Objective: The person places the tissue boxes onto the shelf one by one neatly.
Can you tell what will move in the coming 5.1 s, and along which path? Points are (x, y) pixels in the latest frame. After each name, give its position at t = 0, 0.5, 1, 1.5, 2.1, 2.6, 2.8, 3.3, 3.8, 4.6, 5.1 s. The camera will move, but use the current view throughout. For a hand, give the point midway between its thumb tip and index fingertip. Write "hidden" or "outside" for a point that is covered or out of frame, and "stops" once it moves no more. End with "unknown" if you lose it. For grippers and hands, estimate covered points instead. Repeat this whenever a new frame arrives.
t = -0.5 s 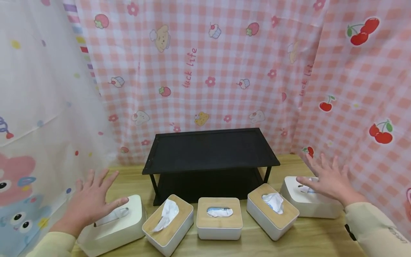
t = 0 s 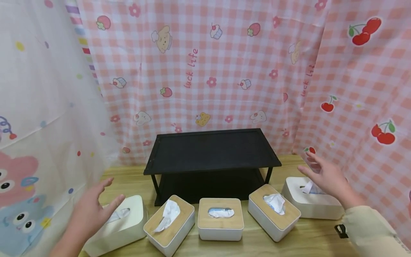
left hand: (122, 185) (127, 186) (130, 186) (131, 190) (138, 193) (140, 198) (142, 199) (145, 203) (148, 205) (151, 210) (151, 212)
right hand: (297, 159) (294, 157) (295, 160) (288, 165) (274, 168) (264, 172) (260, 173) (252, 177) (248, 180) (242, 184) (235, 185)

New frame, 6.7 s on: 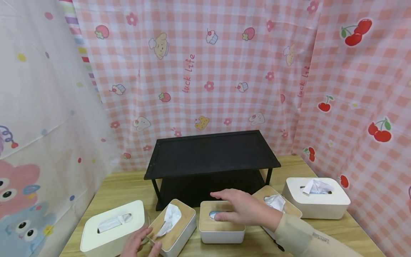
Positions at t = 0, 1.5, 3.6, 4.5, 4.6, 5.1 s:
white tissue box with wooden lid: (171, 228) hidden (175, 223) (177, 213) (179, 212) (178, 206)
right hand: (211, 201) (189, 208) (190, 209) (193, 203) stops

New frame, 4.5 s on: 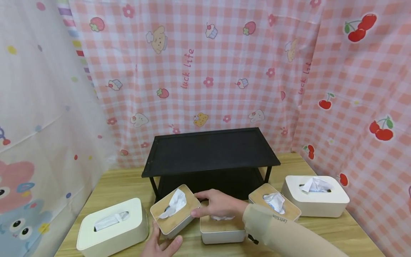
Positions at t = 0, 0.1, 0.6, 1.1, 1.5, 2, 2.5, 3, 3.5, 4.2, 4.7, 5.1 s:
white tissue box with wooden lid: (175, 211) (177, 210) (176, 204) (176, 201) (176, 195) (175, 194) (175, 192) (175, 192) (175, 191) (174, 189) stops
left hand: (167, 221) (169, 218) (167, 207) (166, 203) (166, 198) (167, 197) (167, 198) (166, 196) (166, 196) (166, 193) stops
right hand: (192, 201) (193, 200) (192, 201) (191, 204) (192, 197) (192, 197) (191, 196) (190, 198) (191, 197) (189, 196) stops

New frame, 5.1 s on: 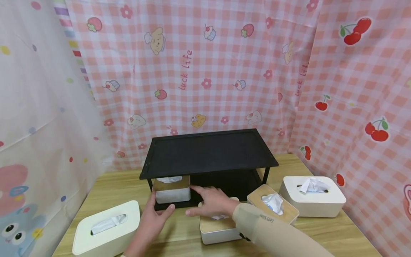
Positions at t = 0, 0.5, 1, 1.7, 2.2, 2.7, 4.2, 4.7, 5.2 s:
white tissue box with wooden lid: (220, 223) (220, 223) (220, 223) (223, 220) (222, 220) (218, 220) (214, 207) (214, 206) (215, 200)
left hand: (165, 193) (169, 197) (183, 207) (205, 222) (205, 223) (200, 221) (199, 208) (198, 210) (200, 204)
right hand: (188, 195) (193, 194) (209, 195) (234, 209) (235, 211) (232, 211) (228, 200) (228, 205) (228, 204)

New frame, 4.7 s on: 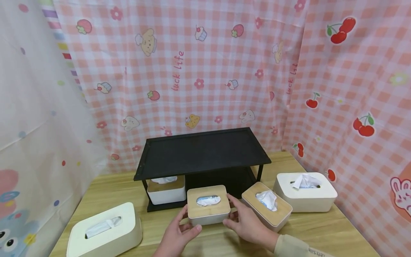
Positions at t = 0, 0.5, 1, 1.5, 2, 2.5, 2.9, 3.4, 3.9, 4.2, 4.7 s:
white tissue box with wooden lid: (209, 205) (210, 199) (209, 197) (208, 194) (208, 191) (207, 188) (207, 187) (207, 186) (206, 185) stops
left hand: (194, 210) (195, 204) (195, 202) (194, 200) (194, 196) (195, 194) (195, 192) (196, 191) (195, 190) stops
right hand: (223, 204) (223, 202) (222, 201) (221, 197) (220, 191) (220, 187) (219, 186) (219, 185) stops

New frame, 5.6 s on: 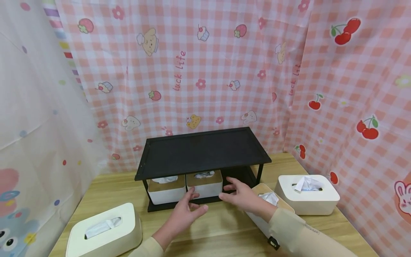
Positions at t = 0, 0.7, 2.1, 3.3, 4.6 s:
white tissue box with wooden lid: (270, 203) (270, 203) (259, 208) (240, 209) (245, 207)
left hand: (200, 192) (222, 192) (240, 201) (223, 210) (228, 211)
right hand: (221, 183) (261, 183) (267, 195) (255, 204) (259, 202)

